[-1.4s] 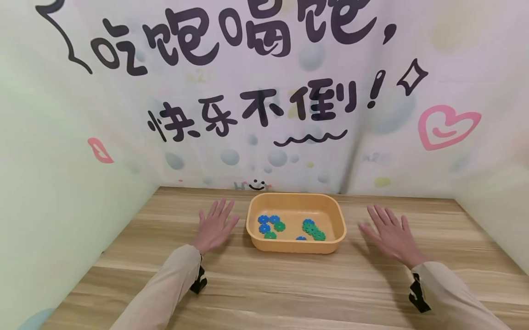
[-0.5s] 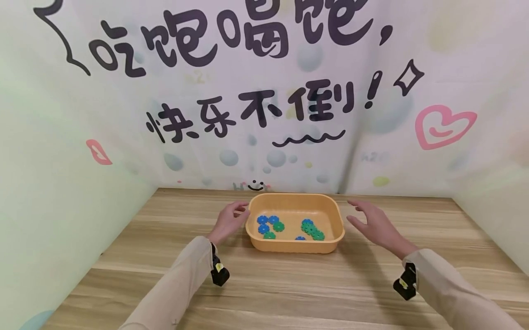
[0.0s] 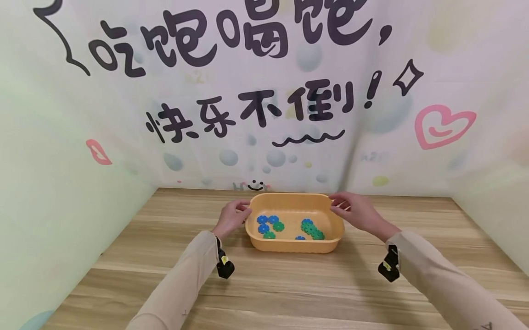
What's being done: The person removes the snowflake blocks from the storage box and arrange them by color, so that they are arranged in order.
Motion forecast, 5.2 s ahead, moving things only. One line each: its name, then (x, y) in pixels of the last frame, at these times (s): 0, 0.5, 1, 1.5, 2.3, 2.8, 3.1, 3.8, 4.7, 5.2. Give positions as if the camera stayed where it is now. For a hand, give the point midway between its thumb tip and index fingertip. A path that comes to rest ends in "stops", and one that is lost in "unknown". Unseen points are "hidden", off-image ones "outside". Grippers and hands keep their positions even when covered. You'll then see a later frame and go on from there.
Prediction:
green snowflake block: (307, 227) (307, 227) (307, 227) (306, 226) (305, 227) (303, 228) (302, 228) (299, 225) (275, 239) (263, 255)
right hand: (329, 204) (309, 210) (301, 216) (303, 223) (304, 225) (303, 225) (302, 225) (297, 222) (274, 236) (262, 251)

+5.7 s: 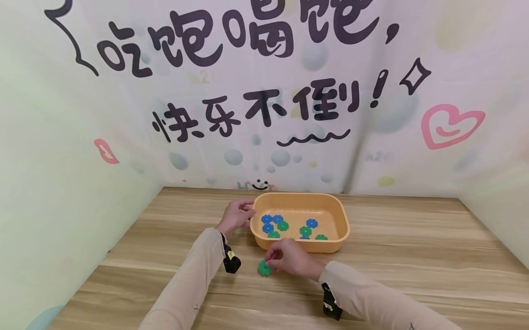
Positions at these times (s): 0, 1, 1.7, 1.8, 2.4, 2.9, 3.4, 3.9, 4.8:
right hand: (265, 263) (262, 265) (259, 263) (260, 264) (261, 263) (278, 255) (296, 217) (301, 213) (300, 227)

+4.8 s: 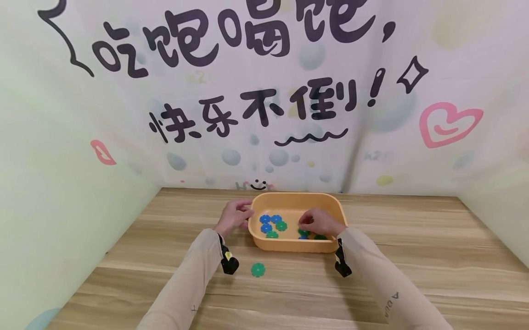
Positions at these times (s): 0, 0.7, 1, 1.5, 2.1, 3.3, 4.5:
green snowflake block: (303, 231) (301, 231) (301, 231) (300, 232) (299, 232) (297, 224) (278, 270)
right hand: (298, 227) (300, 230) (300, 231) (300, 231) (297, 234) (296, 221) (275, 265)

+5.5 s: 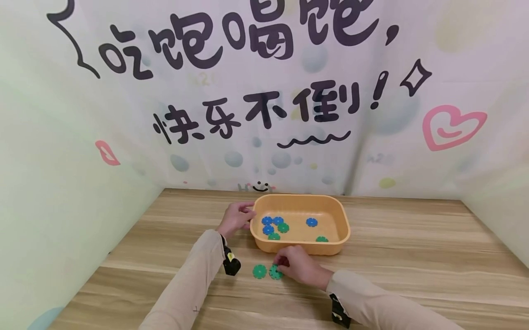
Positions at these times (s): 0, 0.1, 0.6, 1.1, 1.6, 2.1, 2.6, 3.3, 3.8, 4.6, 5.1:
right hand: (275, 266) (275, 266) (275, 265) (278, 251) (281, 220) (282, 220) (280, 226) (282, 232) (283, 232) (286, 224) (290, 229)

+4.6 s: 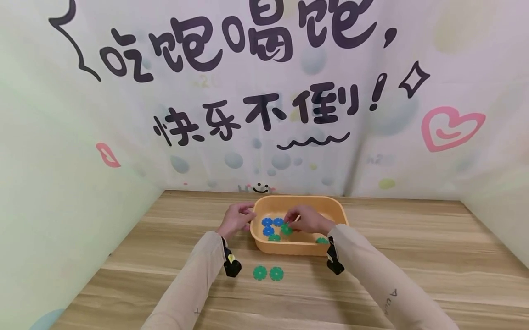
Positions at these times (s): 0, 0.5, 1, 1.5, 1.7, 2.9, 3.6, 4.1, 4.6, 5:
green snowflake block: (287, 228) (290, 234) (292, 240) (291, 268) (293, 272) stops
right hand: (286, 225) (290, 231) (293, 238) (291, 264) (293, 267) (294, 267) (299, 266) (308, 233) (309, 225) (308, 229)

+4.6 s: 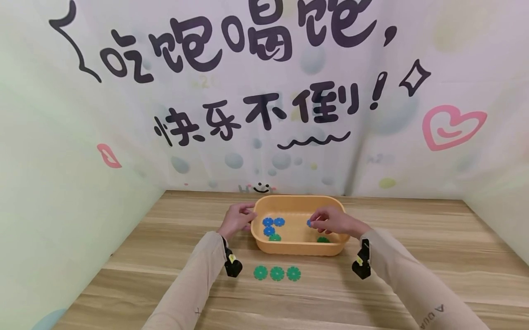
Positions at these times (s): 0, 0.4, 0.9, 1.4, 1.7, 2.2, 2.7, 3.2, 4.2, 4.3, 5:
green snowflake block: (323, 240) (323, 240) (324, 240) (317, 240) (313, 240) (304, 238) (303, 234) (304, 234) (303, 226) (302, 225) (308, 231)
right hand: (310, 224) (309, 229) (312, 236) (312, 240) (312, 241) (306, 236) (302, 229) (301, 235) (301, 223) (300, 222) (307, 228)

